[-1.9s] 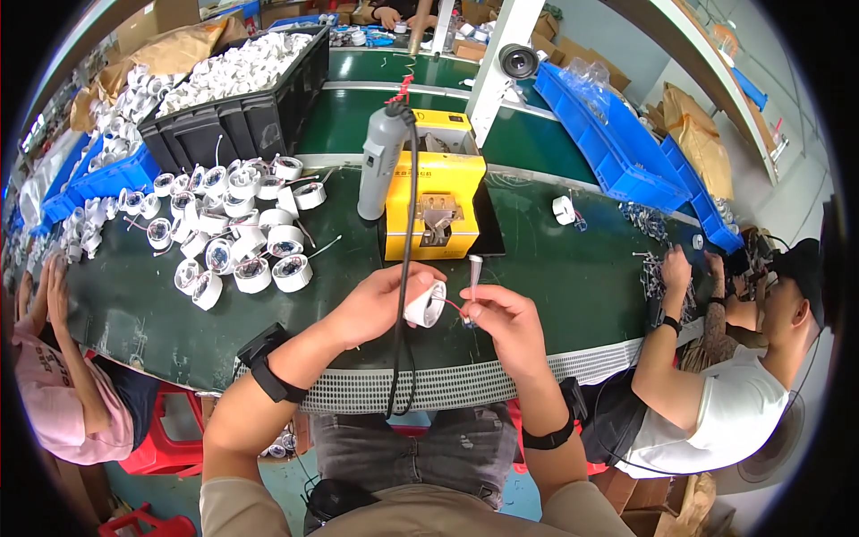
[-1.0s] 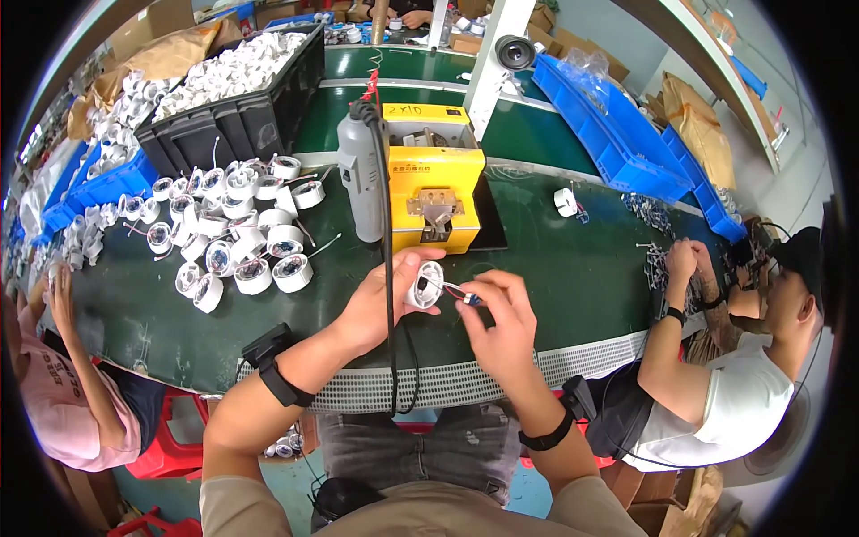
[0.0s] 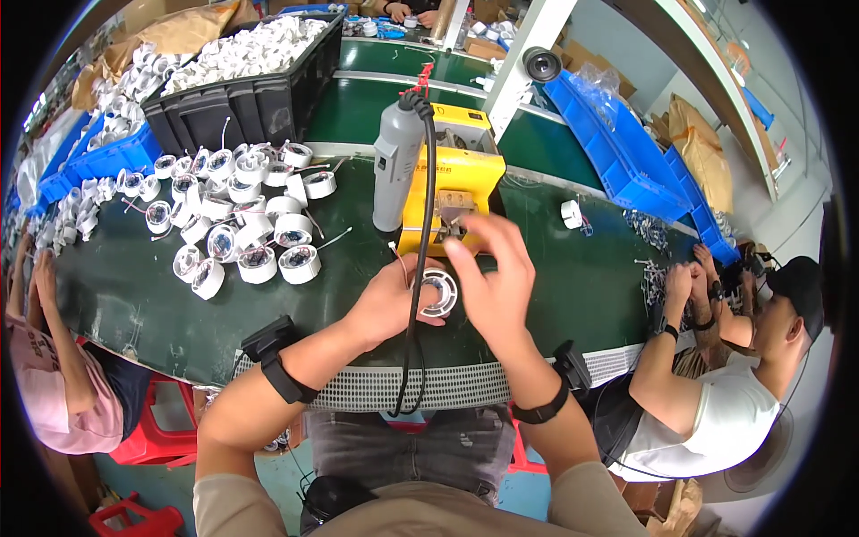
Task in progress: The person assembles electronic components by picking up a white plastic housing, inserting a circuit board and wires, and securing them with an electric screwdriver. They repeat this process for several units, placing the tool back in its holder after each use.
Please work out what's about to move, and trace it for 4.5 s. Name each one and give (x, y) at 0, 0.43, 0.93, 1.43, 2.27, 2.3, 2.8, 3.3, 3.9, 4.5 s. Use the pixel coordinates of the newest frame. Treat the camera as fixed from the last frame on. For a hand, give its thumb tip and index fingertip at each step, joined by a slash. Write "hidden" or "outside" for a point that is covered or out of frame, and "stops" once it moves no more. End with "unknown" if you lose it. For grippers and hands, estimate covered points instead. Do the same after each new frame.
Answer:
gray electric screwdriver: (395, 164) (551, 150) (530, 139) (516, 218) (514, 229) (393, 159) stops
white housing with wired circuit board: (434, 293) (438, 299) (436, 297) (431, 291) (341, 246) (313, 230) hidden hidden hidden hidden
white housing with wired circuit board: (572, 213) (572, 213) (572, 213) (572, 213) (572, 213) (572, 213) (507, 269) (452, 313) (442, 307) (437, 321)
left hand: (449, 291)/(451, 271) (445, 295)/(452, 282) (438, 287)/(444, 279) (434, 281)/(442, 275) (340, 249)/(334, 225) (312, 228)/(297, 196) (422, 343)/(436, 311) (446, 343)/(477, 288) (441, 273)/(473, 280) (453, 289)/(465, 306)
right hand: (452, 245)/(470, 219) (523, 149)/(542, 129) (505, 143)/(517, 134) (494, 221)/(506, 196) (555, 218)/(531, 198) (562, 212)/(546, 194) (505, 286)/(516, 267) (481, 307)/(466, 297) (465, 319)/(473, 318) (456, 318)/(465, 309)

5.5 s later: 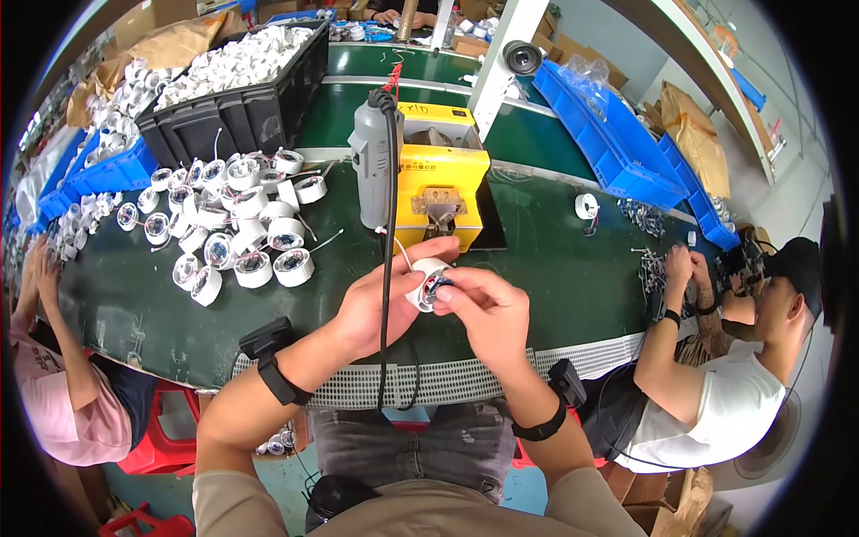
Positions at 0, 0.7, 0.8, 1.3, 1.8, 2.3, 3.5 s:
gray electric screwdriver: (374, 164) (374, 164) (374, 164) (518, 141) (510, 141) (494, 205) (384, 161)
white housing with wired circuit board: (587, 207) (587, 207) (587, 207) (587, 207) (587, 207) hidden (495, 271)
left hand: (419, 267)/(449, 240) (431, 272)/(444, 267) (424, 273)/(437, 269) (421, 277)/(425, 274) (422, 276)/(426, 272) (422, 274)/(427, 273) (439, 297)/(444, 287)
right hand: (442, 291)/(444, 272) (445, 232)/(456, 207) (366, 223)/(419, 156) (490, 152)/(512, 130) (480, 159)/(500, 135) (461, 222)/(483, 187) (480, 298)/(513, 234)

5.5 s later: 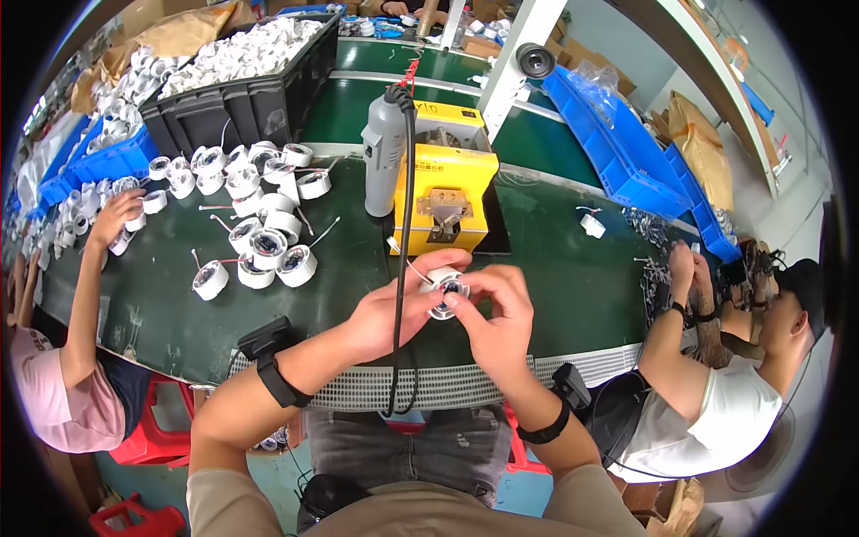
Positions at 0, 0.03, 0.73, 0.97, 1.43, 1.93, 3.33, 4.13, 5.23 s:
gray electric screwdriver: (384, 154) (384, 154) (427, 147) (547, 155) (531, 146) (518, 209) (382, 160) stops
white housing with wired circuit board: (444, 293) (447, 291) (426, 304) (425, 296) (425, 296) (426, 295) hidden hidden hidden
white housing with wired circuit board: (592, 226) (592, 226) (592, 226) (592, 226) (592, 226) (592, 226) (530, 268) (424, 289) (440, 289)
left hand: (436, 292)/(460, 252) (438, 292)/(461, 251) (434, 290)/(439, 283) (427, 287)/(434, 282) unknown
right hand: (457, 293)/(461, 282) (460, 289)/(466, 279) (390, 197)/(421, 155) (505, 160)/(531, 128) (497, 152)/(516, 129) (481, 221)/(502, 182) (519, 279)/(537, 270) (449, 301)/(454, 303) (453, 300)/(453, 283)

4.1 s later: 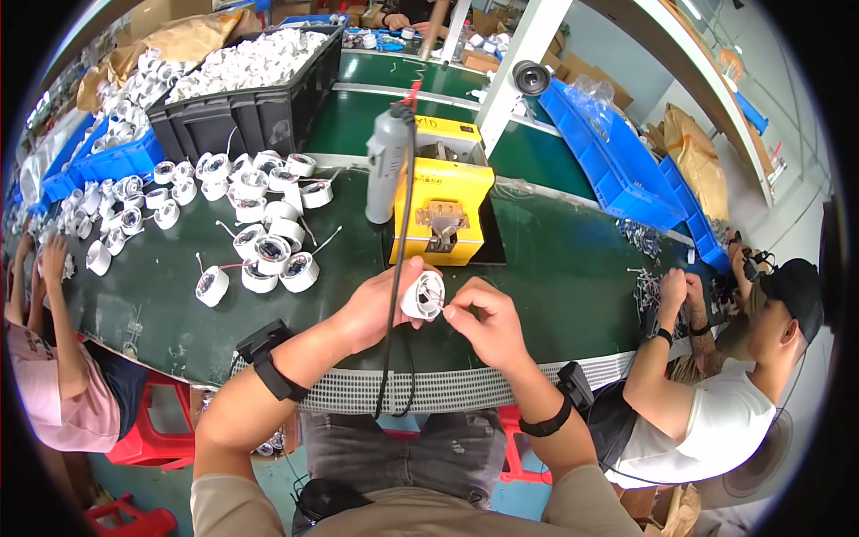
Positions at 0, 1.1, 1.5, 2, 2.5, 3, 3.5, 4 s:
gray electric screwdriver: (387, 164) (387, 164) (387, 164) (386, 170) (535, 163) (530, 198) (519, 227) (516, 232)
white housing with wired circuit board: (423, 295) (440, 297) (447, 295) (433, 317) (436, 303) (433, 300) (433, 300) (407, 297)
left hand: (417, 257)/(441, 277) (433, 294)/(454, 273) (452, 312)/(453, 252) (442, 302)/(447, 285) (435, 300)/(446, 285) (432, 296)/(441, 283) (431, 295)/(441, 284) (402, 296)/(411, 274)
right hand: (447, 308)/(451, 311) (451, 308)/(451, 291) (453, 298)/(458, 277) (354, 217)/(387, 170) (511, 155)/(516, 141) (505, 194)/(504, 178) (490, 230)/(491, 211) (512, 265)/(480, 219)

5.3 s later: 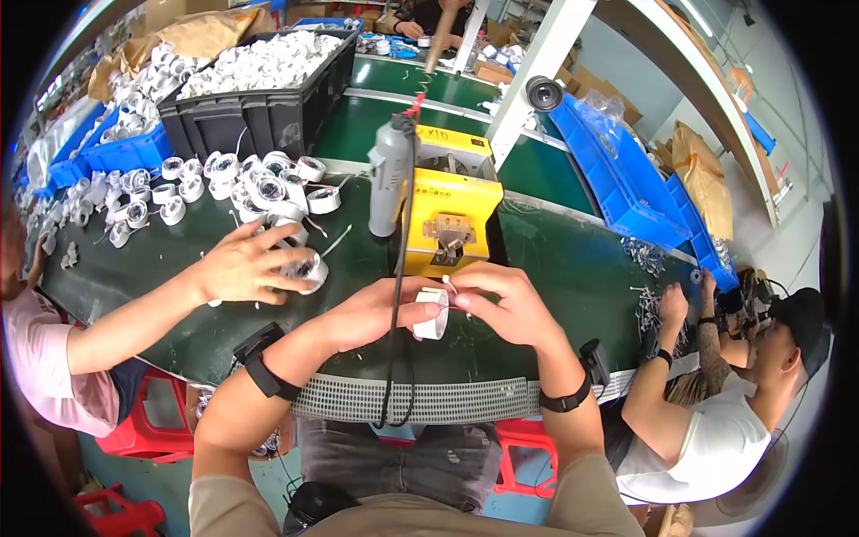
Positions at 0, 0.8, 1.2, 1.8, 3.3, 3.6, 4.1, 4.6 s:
gray electric screwdriver: (389, 175) (389, 175) (389, 175) (389, 175) (535, 195) (518, 236) (502, 234) (402, 185)
white housing with wired circuit board: (431, 313) (430, 290) (436, 291) (441, 301) (422, 302) (422, 302) (424, 300) (258, 184)
left hand: (439, 311)/(450, 297) (419, 273)/(439, 265) (426, 278)/(440, 248) (438, 301)/(451, 257) (424, 293)/(433, 287) (424, 293)/(433, 288) (425, 288)/(436, 286) (264, 197)/(235, 179)
right hand: (463, 303)/(453, 287) (454, 294)/(462, 279) (463, 294)/(458, 282) (439, 298)/(456, 277) (495, 196)/(511, 181) (480, 238)/(493, 211) (462, 244)/(471, 218) (546, 234)/(567, 219)

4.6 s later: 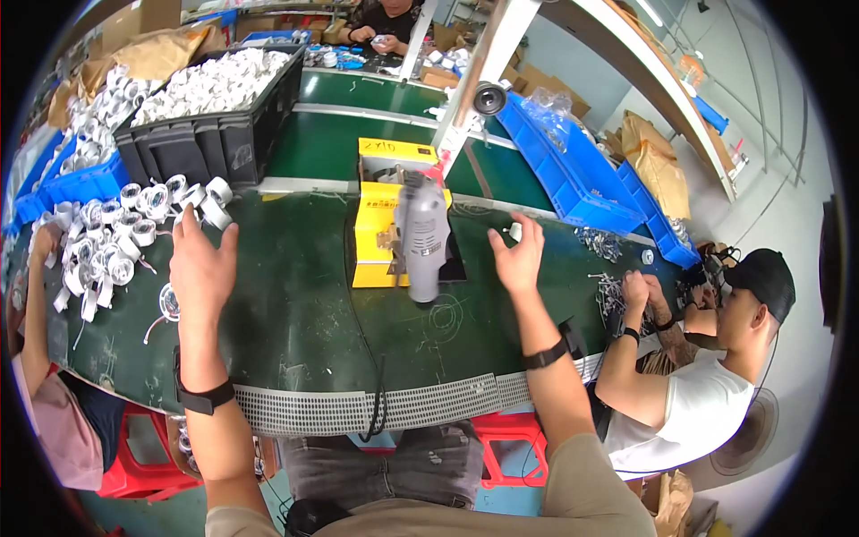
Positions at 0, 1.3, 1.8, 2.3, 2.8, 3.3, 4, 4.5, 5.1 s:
gray electric screwdriver: (423, 239) (423, 239) (423, 239) (423, 239) (423, 239) (350, 200) (509, 181) (503, 237) (485, 237)
white housing with wired circuit board: (514, 232) (384, 303) (390, 312) (397, 302) (400, 308) (387, 330) (378, 316) stops
left hand: (220, 223)/(191, 208) (381, 302)/(391, 273) (386, 297)/(400, 289) (383, 300)/(402, 278) (396, 311)/(401, 266) (396, 318)/(402, 307) (388, 313)/(391, 300) stops
right hand: (496, 233)/(516, 216) (412, 311)/(408, 317) (393, 322)/(403, 312) (409, 308)/(407, 292) (404, 314)/(410, 286) (337, 262)/(360, 207) (448, 183)/(465, 169) (433, 250)/(446, 222) (418, 255)/(430, 232)

